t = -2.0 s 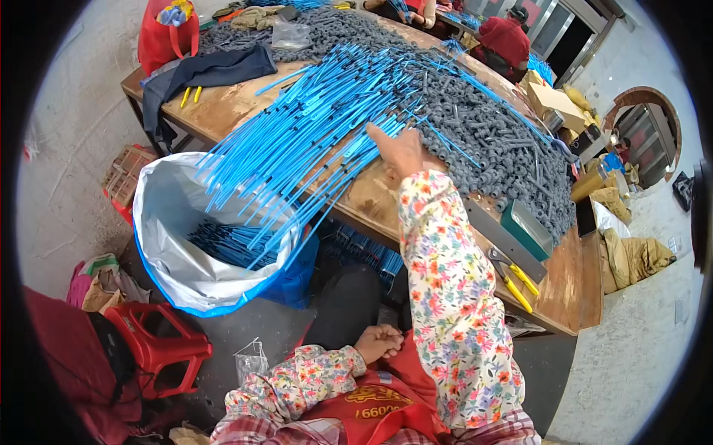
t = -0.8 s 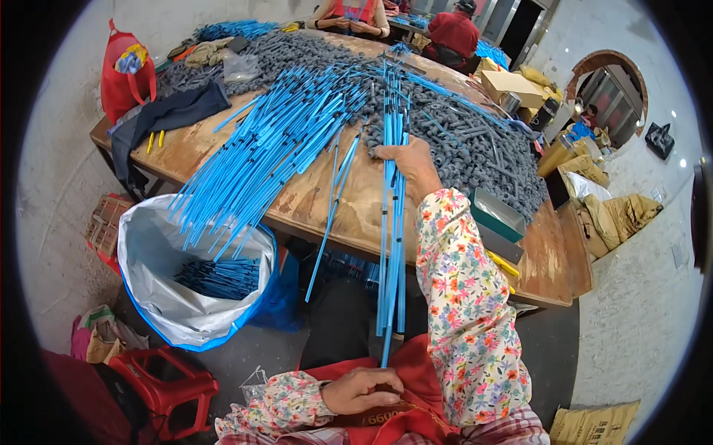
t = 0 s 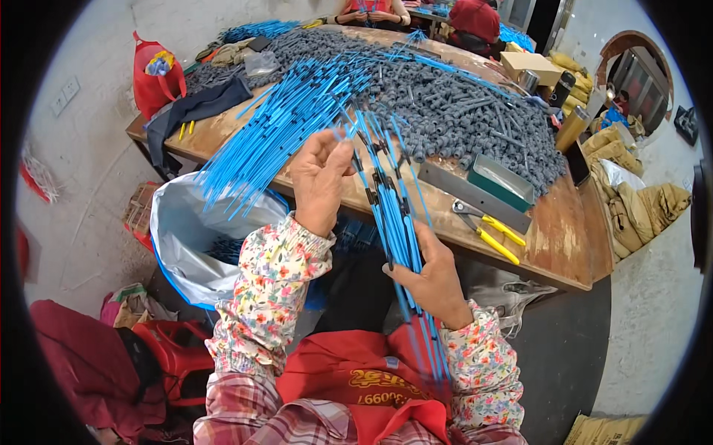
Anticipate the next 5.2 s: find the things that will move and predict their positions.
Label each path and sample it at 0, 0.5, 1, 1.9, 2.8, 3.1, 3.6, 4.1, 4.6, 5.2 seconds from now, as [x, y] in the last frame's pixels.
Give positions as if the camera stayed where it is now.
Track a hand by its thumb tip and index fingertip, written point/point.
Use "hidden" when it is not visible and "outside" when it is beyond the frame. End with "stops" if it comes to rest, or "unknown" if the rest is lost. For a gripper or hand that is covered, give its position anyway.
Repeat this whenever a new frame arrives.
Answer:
bundle of blue ribs with black tips: [399, 239] [387, 253] [429, 247] [398, 243] [402, 229] [404, 228] [406, 227] [402, 230] [405, 231] [404, 236]
left hand: [343, 144]/[341, 137] [346, 163]/[345, 165] [329, 172]/[330, 171] [375, 167]/[371, 166] [374, 161]/[379, 156] [377, 167]/[383, 159] [385, 168]/[386, 159] [377, 168]/[368, 157] [386, 162]/[391, 157] [383, 162]/[384, 160]
right hand: [394, 263]/[404, 225] [383, 270]/[389, 249] [419, 258]/[424, 249] [440, 235]/[439, 239] [400, 170]/[397, 171] [406, 171]/[404, 175] [408, 172]/[405, 175] [398, 175]/[394, 178] [398, 174]/[397, 175] [403, 190]/[403, 187]

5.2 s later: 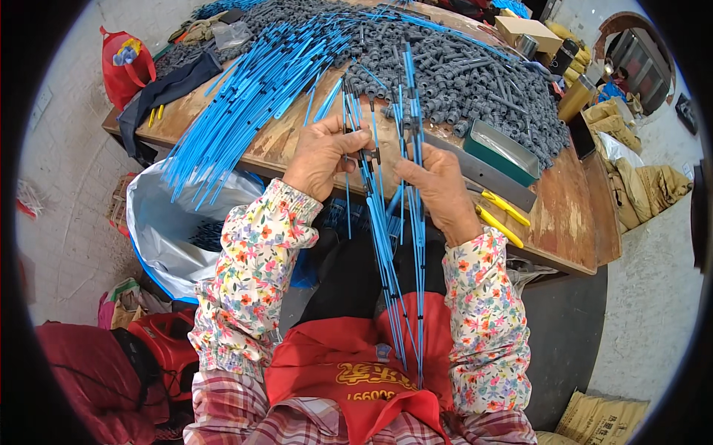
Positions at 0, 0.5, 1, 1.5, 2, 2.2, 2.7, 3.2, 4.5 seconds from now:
bundle of blue ribs with black tips: [392, 217] [429, 217] [396, 213] [386, 215] [383, 220] [384, 220] [379, 216] [363, 208] [328, 196]
left hand: [365, 130]/[366, 128] [336, 115]/[341, 116] [380, 127]/[380, 125] [373, 131]/[373, 129] [368, 136]/[375, 132] [360, 134]/[364, 129] [355, 122]/[361, 112] [348, 123]/[347, 124] [314, 131]/[319, 119]
right hand: [389, 164]/[389, 159] [416, 161]/[414, 158] [388, 148]/[389, 152] [371, 154]/[382, 162] [368, 164]/[385, 175] [378, 157]/[393, 169] [370, 169]/[380, 173] [360, 168]/[371, 171] [341, 168]/[350, 196]

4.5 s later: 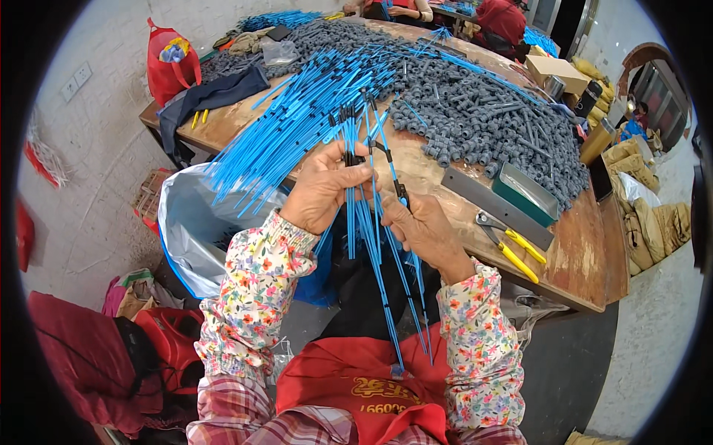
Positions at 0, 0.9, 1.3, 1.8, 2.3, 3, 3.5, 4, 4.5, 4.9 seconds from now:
bundle of blue ribs with black tips: [370, 222] [318, 220] [313, 219] [313, 228] [308, 228] [313, 217] [290, 224] [286, 230] [307, 239] [324, 224]
single blue rib with black joints: [376, 134] [376, 134] [339, 141] [371, 111] [458, 124] [314, 209] hidden hidden hidden hidden
single blue rib with black joints: hidden hidden hidden hidden hidden hidden [339, 129] [373, 135] [472, 140] [347, 202]
left hand: [363, 162]/[367, 152] [296, 175]/[302, 166] [296, 176]/[303, 168] [285, 178]/[295, 173] [277, 178]/[287, 173] [290, 173]/[296, 172] [267, 190]/[272, 185] [262, 201]/[269, 193] [275, 197]/[281, 186] [299, 206]/[303, 177]
right hand: [385, 199]/[389, 225] [360, 131]/[373, 138] [366, 126]/[376, 128] [415, 101]/[411, 109] [491, 131]/[475, 131] [365, 246]/[357, 251] [369, 117]/[371, 126] [382, 99]/[385, 110] [511, 69]/[496, 74] [348, 205]/[352, 217]

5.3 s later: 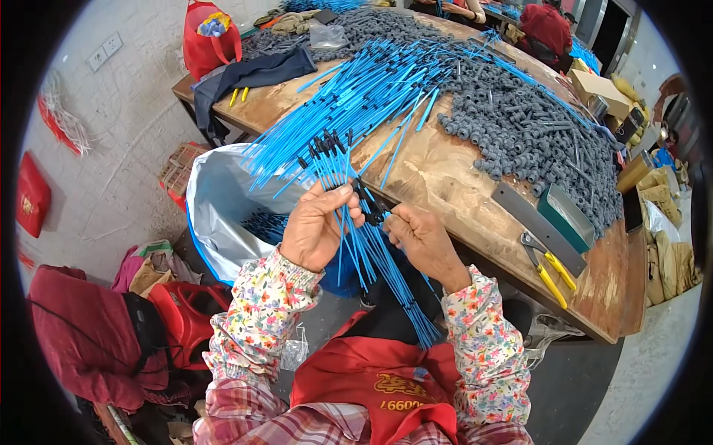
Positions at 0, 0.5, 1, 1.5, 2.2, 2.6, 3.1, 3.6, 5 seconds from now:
bundle of blue ribs with black tips: [368, 236] [422, 258] [495, 299] [488, 300] [503, 267] [509, 260] [507, 253] [503, 257] hidden
left hand: [341, 191]/[347, 181] [423, 246]/[431, 227] [529, 313]/[539, 293] [501, 297]/[508, 287] [510, 269]/[515, 266] [520, 251]/[521, 245] [518, 244]/[526, 240] [516, 244]/[524, 240] unknown
right hand: [388, 221]/[391, 227] [401, 290]/[436, 229] [480, 315]/[509, 277] [516, 307]/[523, 290] [534, 284]/[552, 261] [561, 216]/[562, 214] [557, 213]/[558, 214] [571, 216]/[569, 209] [561, 219]/[562, 211]

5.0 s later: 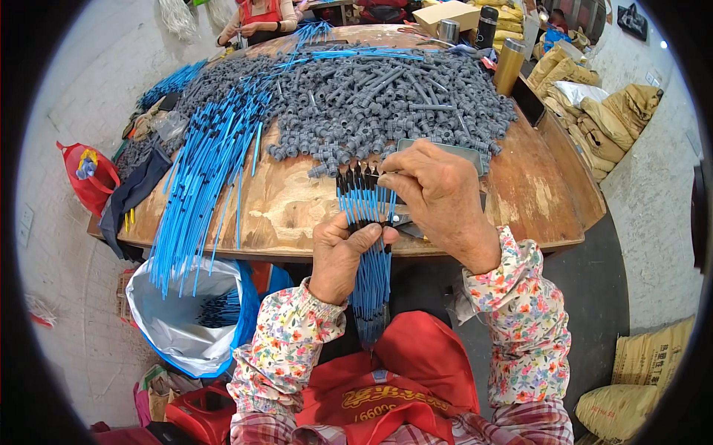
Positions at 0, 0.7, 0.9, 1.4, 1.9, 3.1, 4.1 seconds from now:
thin metal wire: [377, 175] [371, 174] [359, 175] [356, 176] [353, 177] [353, 176] hidden
right hand: [395, 177]/[391, 168] [394, 176]/[379, 168] [392, 175]/[375, 168] [384, 176]/[364, 170] [380, 174]/[357, 169] [378, 177]/[363, 176] [356, 177]/[340, 149]

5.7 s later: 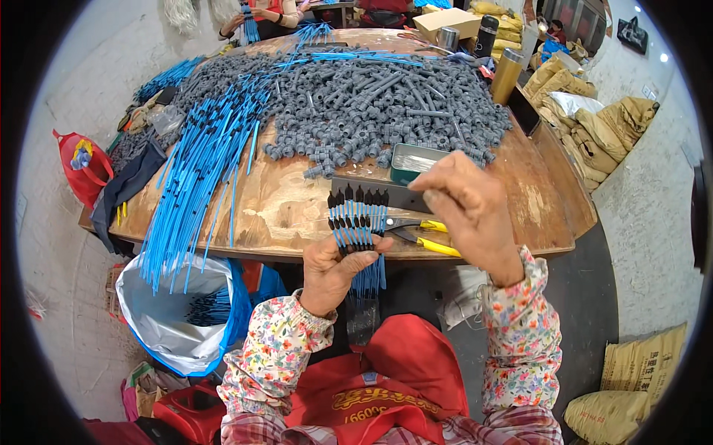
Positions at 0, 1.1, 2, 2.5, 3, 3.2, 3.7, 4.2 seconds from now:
thin metal wire: [399, 186] [389, 195] [377, 192] [371, 190] [363, 186] [361, 188] [358, 195] [356, 199]
right hand: [433, 190]/[421, 183] [420, 211]/[415, 195] [408, 198]/[397, 187] [393, 222]/[393, 192] [385, 210]/[381, 184] [383, 201]/[375, 181] [371, 198]/[366, 190] [372, 198]/[365, 187]

